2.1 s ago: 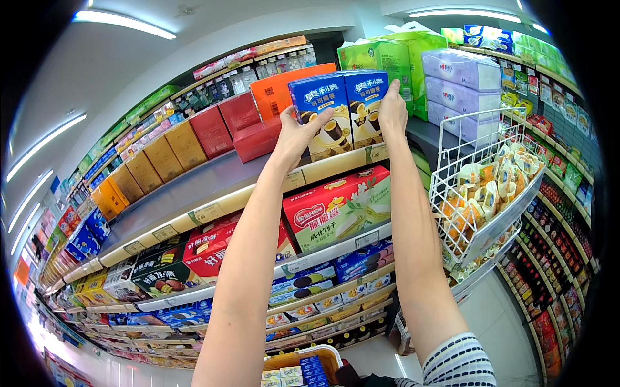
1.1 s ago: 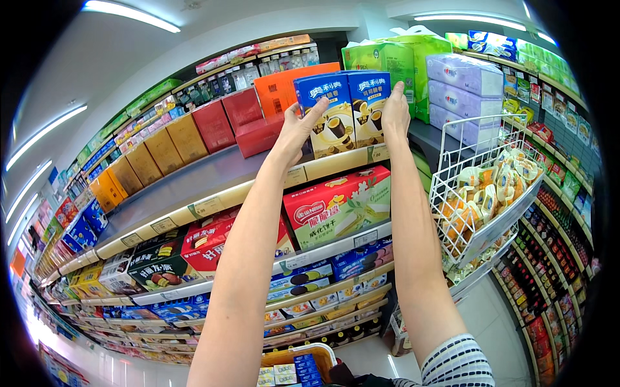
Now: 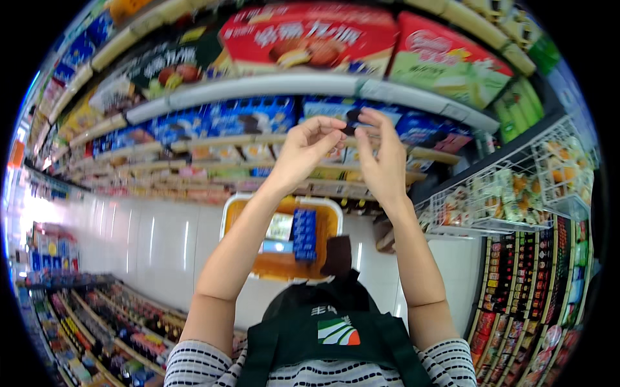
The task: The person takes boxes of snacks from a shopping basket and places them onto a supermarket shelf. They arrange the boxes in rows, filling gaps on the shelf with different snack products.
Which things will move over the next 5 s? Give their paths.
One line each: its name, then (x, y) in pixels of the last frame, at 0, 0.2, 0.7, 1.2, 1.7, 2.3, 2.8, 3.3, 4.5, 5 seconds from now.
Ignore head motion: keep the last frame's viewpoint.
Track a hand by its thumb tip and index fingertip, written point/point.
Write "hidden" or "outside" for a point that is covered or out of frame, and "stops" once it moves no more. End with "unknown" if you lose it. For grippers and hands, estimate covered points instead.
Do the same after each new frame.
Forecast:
blue and cream Oreo wafer roll box: (304, 255) (304, 255) (305, 255) (304, 261) (296, 230) (311, 171) hidden hidden outside outside
left hand: (341, 132)/(346, 126) (297, 209)/(302, 204) (294, 261)/(295, 253) (297, 266)/(297, 254) (308, 255)/(290, 228) (308, 177)/(302, 155) outside outside outside outside
right hand: (367, 131)/(371, 114) (317, 216)/(319, 203) (317, 261)/(314, 243) (315, 267)/(316, 249) (298, 235)/(310, 223) (340, 182)/(346, 164) (469, 35)/(472, 17) (521, 36)/(521, 29) (516, 41)/(531, 42) (515, 42)/(529, 43)

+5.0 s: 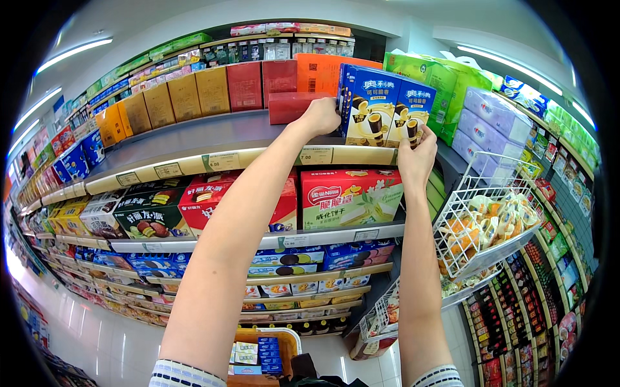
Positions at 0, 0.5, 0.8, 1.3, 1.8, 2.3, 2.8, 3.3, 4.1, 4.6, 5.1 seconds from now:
blue Oreo box with chocolate sticks: (271, 368) (271, 368) (271, 368) (271, 368) (271, 368) (271, 368) (271, 368) (271, 368) (275, 368) (275, 375) (261, 351)
blue Oreo box with chocolate swirl: hidden hidden hidden hidden hidden hidden hidden hidden (276, 362) (276, 370) (262, 347)
left hand: (332, 113)/(337, 109) (357, 132)/(345, 104) (366, 120)/(342, 106) (367, 128)/(345, 128) (374, 118)/(342, 106) (368, 108)/(335, 111) (360, 105)/(323, 89) (266, 288)/(265, 273) (269, 378)/(268, 369) (269, 384)/(265, 373) (258, 355)/(253, 343)
right hand: (407, 140)/(423, 128) (405, 138)/(422, 121) (401, 137)/(417, 116) (403, 141)/(418, 120) (405, 135)/(420, 114) (402, 128)/(412, 111) (405, 140)/(414, 119) (278, 290)/(274, 270) (285, 375)/(283, 359) (286, 381)/(281, 368) (265, 334)/(272, 320)

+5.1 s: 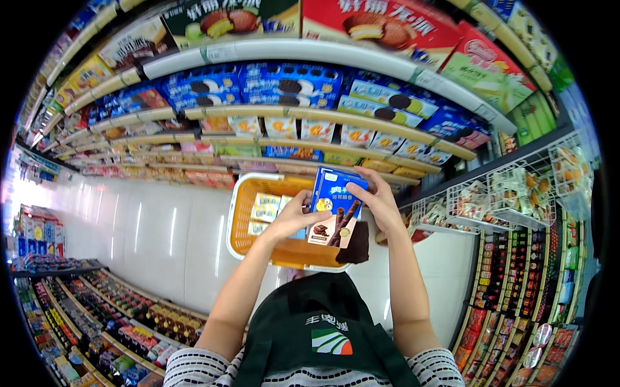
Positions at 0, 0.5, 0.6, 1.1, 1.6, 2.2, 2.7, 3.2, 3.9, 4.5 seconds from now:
blue Oreo box with chocolate sticks: (336, 208) (418, 151) (466, 139) (549, 75) hidden hidden hidden hidden hidden hidden
blue Oreo box with chocolate swirl: (323, 205) (340, 127) (355, 119) outside hidden hidden hidden hidden hidden hidden
left hand: (331, 213)/(318, 198) (334, 120)/(341, 117) (337, 104)/(342, 102) (488, 35)/(448, 18) unknown
right hand: (350, 186)/(354, 171) (429, 141)/(408, 134) (469, 132)/(445, 120) (505, 57)/(489, 55) unknown

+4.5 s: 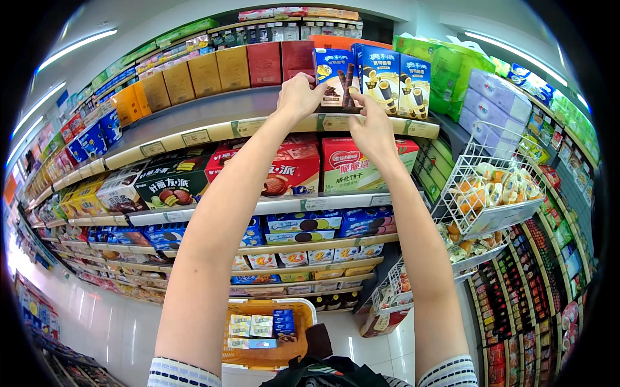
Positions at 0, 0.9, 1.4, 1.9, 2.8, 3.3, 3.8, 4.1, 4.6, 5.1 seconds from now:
stack of blue Oreo chocolate roll boxes: (284, 321) (284, 321) (284, 323) (286, 331) (275, 288) (302, 212) (331, 160) (333, 162) (320, 90) (283, 51)
left hand: (326, 86)/(309, 82) (266, 300)/(265, 297) (274, 337)/(272, 331) (282, 343)/(279, 333) (273, 299)/(263, 275) (265, 193)/(273, 189) (245, 137)/(261, 142) (301, 146)/(288, 140) (316, 86)/(284, 74) (289, 62)/(267, 35)
right hand: (354, 115)/(356, 95) (287, 295)/(286, 283) (294, 332)/(290, 313) (295, 339)/(291, 317) (270, 284)/(277, 245) (323, 210)/(311, 210) (381, 155)/(362, 151) (358, 155)/(343, 149) (338, 83)/(330, 82) (318, 13)/(327, 11)

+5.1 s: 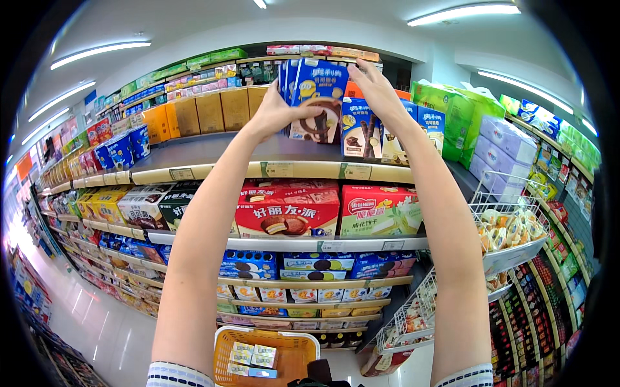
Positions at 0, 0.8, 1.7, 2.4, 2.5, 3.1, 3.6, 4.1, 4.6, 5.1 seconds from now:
stack of blue Oreo chocolate roll boxes: (314, 100) (322, 121) (322, 123) (323, 123) (324, 123) (325, 122) (322, 117) stops
large orange box: (358, 91) (376, 90) (376, 92) (374, 90) (375, 91) (373, 89) (367, 88) hidden hidden hidden
left hand: (319, 111)/(300, 81) (325, 139)/(315, 124) (320, 131)/(297, 118) (318, 128)/(311, 123) (319, 126)/(311, 123) (320, 124)/(309, 127) (306, 105)/(279, 95) (289, 145)/(281, 120) (231, 318)/(236, 304) (251, 378)/(253, 373)
right hand: (348, 66)/(356, 63) (337, 75)/(346, 89) (342, 81)/(349, 87) (353, 84)/(355, 84) (354, 81)/(355, 82) (386, 79)/(390, 88) (384, 79)/(386, 81) (292, 129)/(294, 122) (242, 316)/(242, 307) (278, 383)/(277, 371)

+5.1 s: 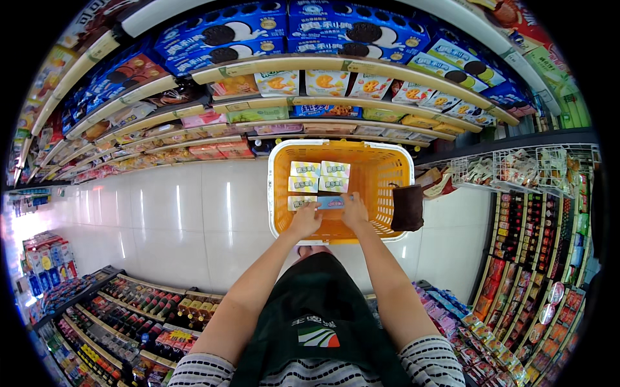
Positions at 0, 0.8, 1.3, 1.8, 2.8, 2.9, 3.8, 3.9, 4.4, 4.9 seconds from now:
light blue biscuit box: (330, 202) (331, 203) (387, 82) hidden hidden hidden hidden hidden hidden hidden
left hand: (320, 214)/(319, 203) (319, 212)/(314, 192) (361, 111)/(336, 77) unknown
right hand: (346, 211)/(343, 195) (342, 209)/(344, 194) (419, 106)/(432, 68) unknown

